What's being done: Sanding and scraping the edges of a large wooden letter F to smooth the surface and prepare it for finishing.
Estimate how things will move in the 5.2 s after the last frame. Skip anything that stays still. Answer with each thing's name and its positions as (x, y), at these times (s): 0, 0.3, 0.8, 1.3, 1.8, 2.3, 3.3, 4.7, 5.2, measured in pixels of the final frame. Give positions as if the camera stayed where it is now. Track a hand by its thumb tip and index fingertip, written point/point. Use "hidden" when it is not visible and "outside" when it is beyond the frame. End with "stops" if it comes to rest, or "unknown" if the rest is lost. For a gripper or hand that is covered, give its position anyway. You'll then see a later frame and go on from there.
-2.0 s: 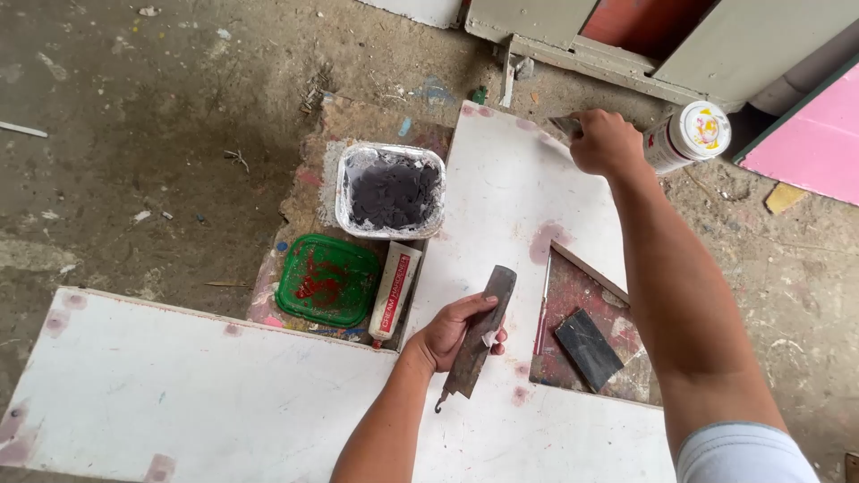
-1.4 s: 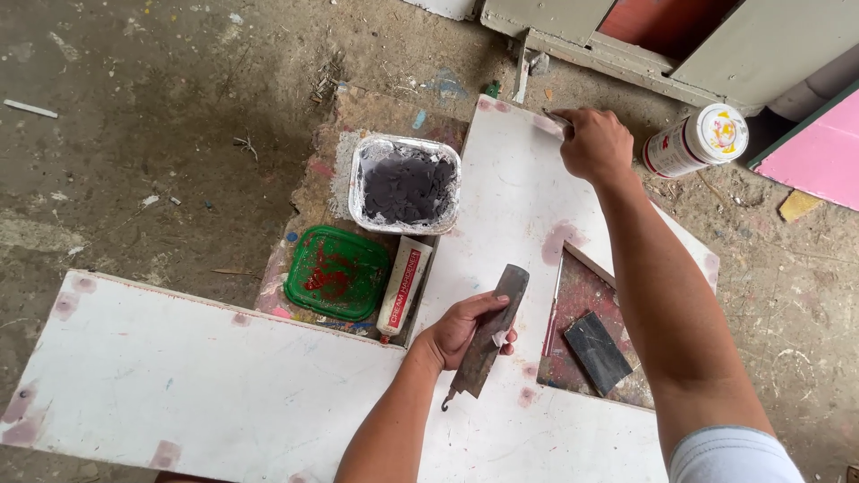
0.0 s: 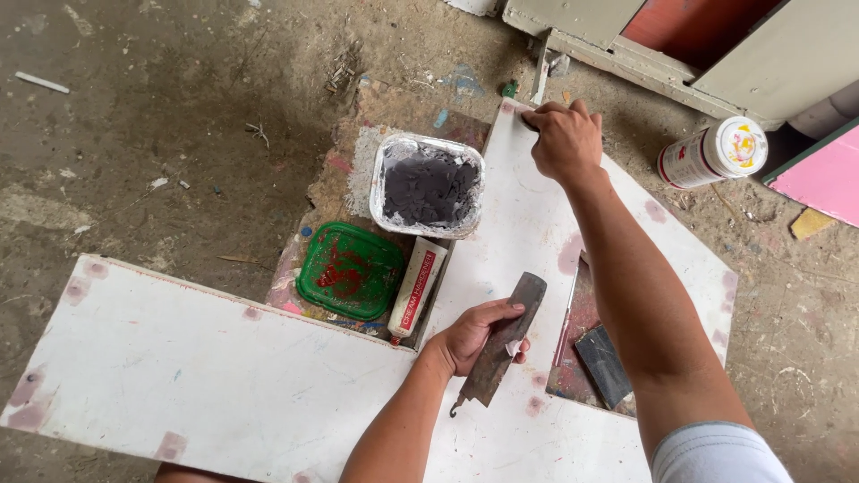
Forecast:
long narrow metal blade with hooked end: (503, 338) (504, 339) (504, 339) (504, 338) (502, 336) (503, 336) outside outside (337, 399)
wide rectangular metal scraper: (532, 122) (543, 116) (524, 106) (516, 113) (577, 181) (667, 280) outside outside outside
left hand: (525, 308)/(530, 319) (525, 307)/(532, 317) (525, 309)/(529, 320) (524, 309)/(529, 320) (525, 309)/(529, 317) (524, 307)/(526, 314) outside outside (329, 360)/(331, 369)
right hand: (551, 133)/(524, 122) (559, 122)/(540, 114) (539, 111)/(519, 100) (533, 123)/(511, 114) (538, 127)/(514, 120) (662, 288)/(659, 254) outside outside outside

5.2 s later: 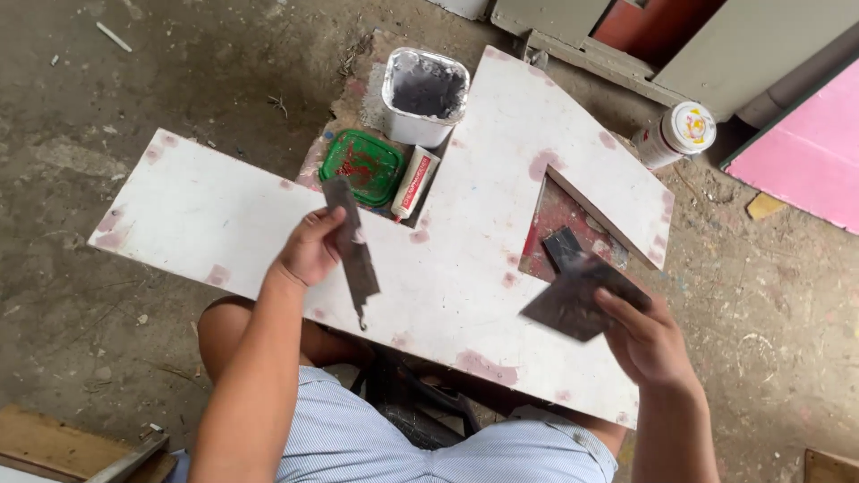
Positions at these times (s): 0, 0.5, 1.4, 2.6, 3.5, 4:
long narrow metal blade with hooked end: (352, 241) (341, 235) (338, 232) stops
wide rectangular metal scraper: (582, 298) (472, 138) (460, 149) (461, 180) (447, 187) (446, 187)
left hand: (347, 208)/(348, 216) (332, 210)/(340, 204) stops
right hand: (599, 291)/(585, 264) (476, 146)/(460, 136) (468, 151)/(450, 146) (468, 184)/(446, 183) (446, 215)/(419, 219) (448, 216)/(418, 220)

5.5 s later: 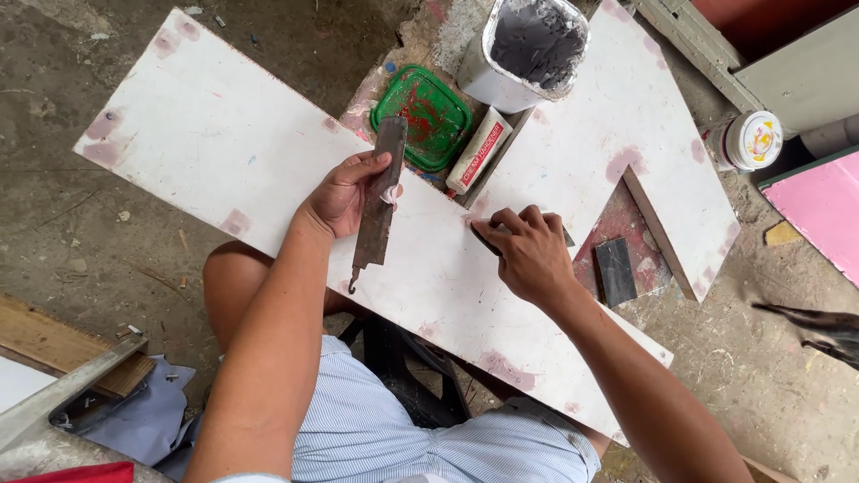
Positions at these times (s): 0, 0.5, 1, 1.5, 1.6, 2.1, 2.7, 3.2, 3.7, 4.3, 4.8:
long narrow metal blade with hooked end: (380, 192) (381, 191) (379, 190) (379, 192) (379, 192) (380, 192) (379, 192) (379, 192) (381, 192) (393, 195) (566, 415)
wide rectangular metal scraper: (517, 235) (526, 226) (510, 243) (509, 244) (510, 248) (505, 235) (506, 231) (516, 251) (501, 251) (628, 420) (619, 440)
left hand: (387, 162)/(396, 161) (386, 162)/(396, 160) (387, 162)/(396, 161) (390, 160)/(395, 165) (390, 159)/(394, 164) (389, 159)/(396, 163) (390, 160)/(395, 164) (390, 158)/(394, 164) (389, 160)/(393, 166) (384, 170)/(391, 165) (572, 393)/(564, 378)
right hand: (501, 243)/(480, 234) (505, 245)/(479, 226) (492, 246)/(472, 220) (488, 252)/(468, 225) (490, 257)/(466, 229) (499, 241)/(472, 217) (507, 234)/(484, 217) (495, 262)/(471, 241) (480, 249)/(466, 227) (619, 428)/(619, 392) (654, 437)/(610, 411)

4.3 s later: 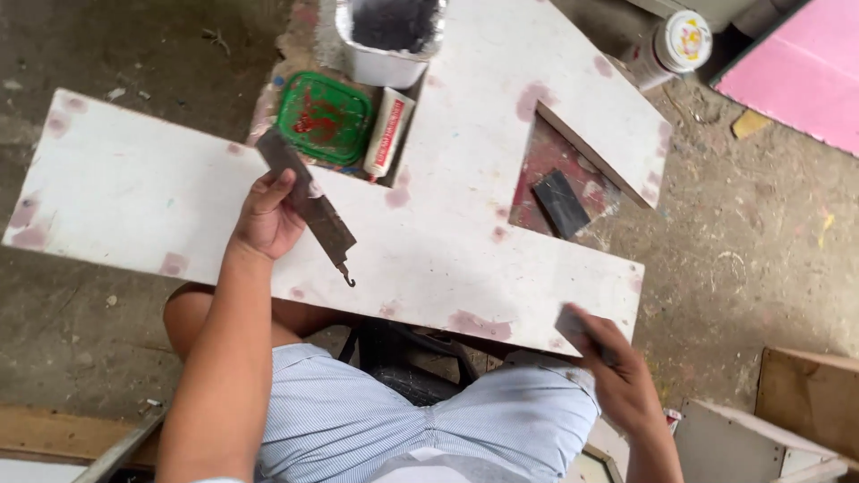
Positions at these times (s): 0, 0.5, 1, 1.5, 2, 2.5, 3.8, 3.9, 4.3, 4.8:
long narrow metal blade with hooked end: (309, 196) (517, 345) (446, 270) (665, 300) (709, 314) (542, 287) (483, 283) (420, 247) (358, 206) (359, 205)
wide rectangular metal scraper: (585, 334) (580, 354) (594, 373) (693, 415) (723, 438) (574, 396) (622, 338) (642, 321) (540, 215) (516, 214)
left hand: (290, 175)/(297, 169) (513, 322)/(508, 312) (421, 260)/(415, 260) (563, 276)/(530, 209) (566, 310)/(559, 266) (539, 287)/(551, 284) (491, 293)/(500, 283) (418, 239)/(426, 243) (350, 191)/(357, 191) (351, 191)/(356, 187)
right hand: (579, 344)/(570, 311) (607, 341)/(569, 331) (614, 335)/(588, 361) (717, 364)/(716, 372) (751, 376)/(714, 374) (604, 345)/(544, 352) (647, 330)/(622, 274) (672, 314)/(674, 291) (546, 224)/(518, 206) (525, 216)/(503, 202)

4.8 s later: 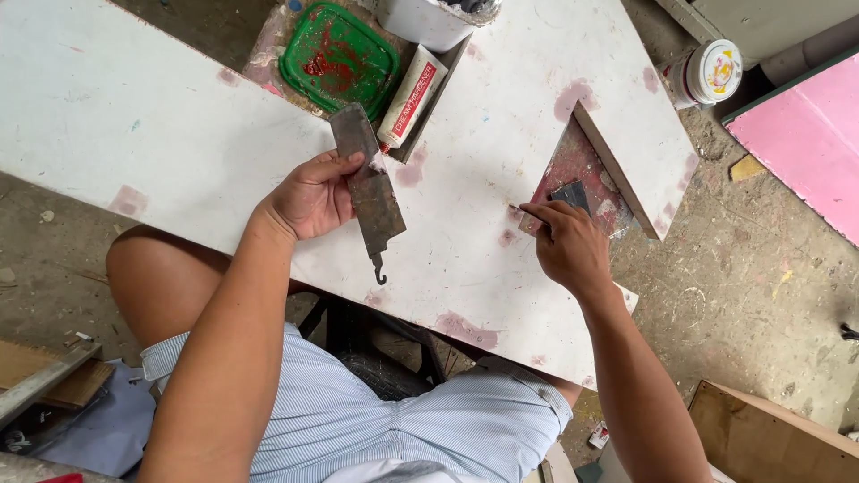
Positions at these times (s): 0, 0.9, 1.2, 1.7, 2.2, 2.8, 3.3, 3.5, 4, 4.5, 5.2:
wide rectangular metal scraper: (536, 221) (535, 223) (528, 227) (543, 229) (536, 261) (525, 254) (554, 260) (567, 275) (526, 243) (507, 254) (543, 305)
right hand: (545, 226)/(523, 206) (547, 227)/(525, 205) (536, 236)/(515, 217) (563, 229)/(535, 221) (543, 249)/(538, 228) (530, 236)/(520, 234) (550, 253)/(537, 235) (566, 267)/(552, 244) (534, 257)/(519, 234) (511, 267)/(503, 242) (521, 269)/(501, 244)

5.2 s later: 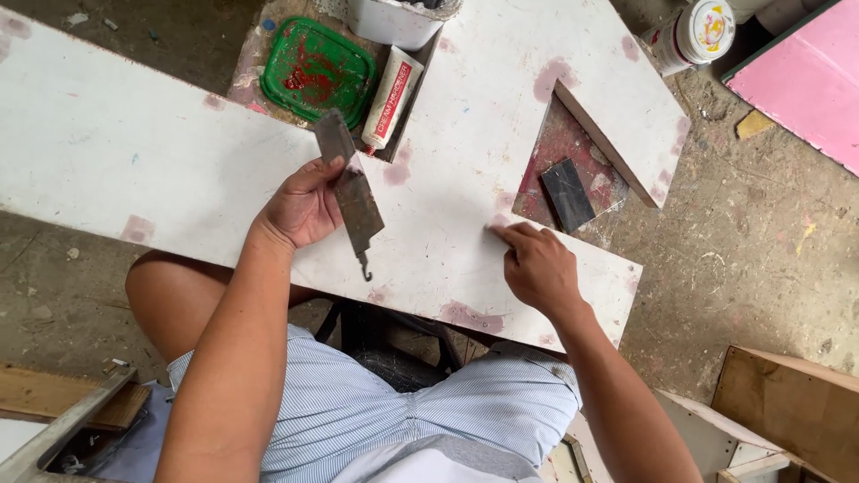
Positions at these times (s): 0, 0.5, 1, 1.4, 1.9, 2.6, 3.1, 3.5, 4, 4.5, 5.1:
long narrow metal blade with hooked end: (349, 178) (419, 241) (498, 304) (492, 305) (422, 269) (448, 291) (413, 234) (320, 180) stops
wide rectangular metal scraper: (539, 284) (572, 323) (539, 359) (558, 348) (539, 348) (522, 364) (649, 356) (697, 317) (655, 276) (645, 275) (666, 284)
left hand: (342, 162)/(351, 160) (413, 220)/(416, 239) (493, 274)/(468, 322) (472, 268)/(454, 321) (396, 260)/(389, 306) (472, 306)/(484, 292) (403, 207)/(375, 245) (310, 138)/(326, 156) (312, 133)/(329, 164) stops
right hand: (514, 251)/(493, 230) (576, 328)/(570, 291) (575, 336)/(541, 348) (617, 323)/(593, 319) (563, 316)/(556, 290) (531, 316)/(521, 295) (702, 355)/(691, 305) (701, 317)/(693, 289) (660, 282)/(643, 262) (656, 289)/(636, 264) (671, 286)/(651, 267)

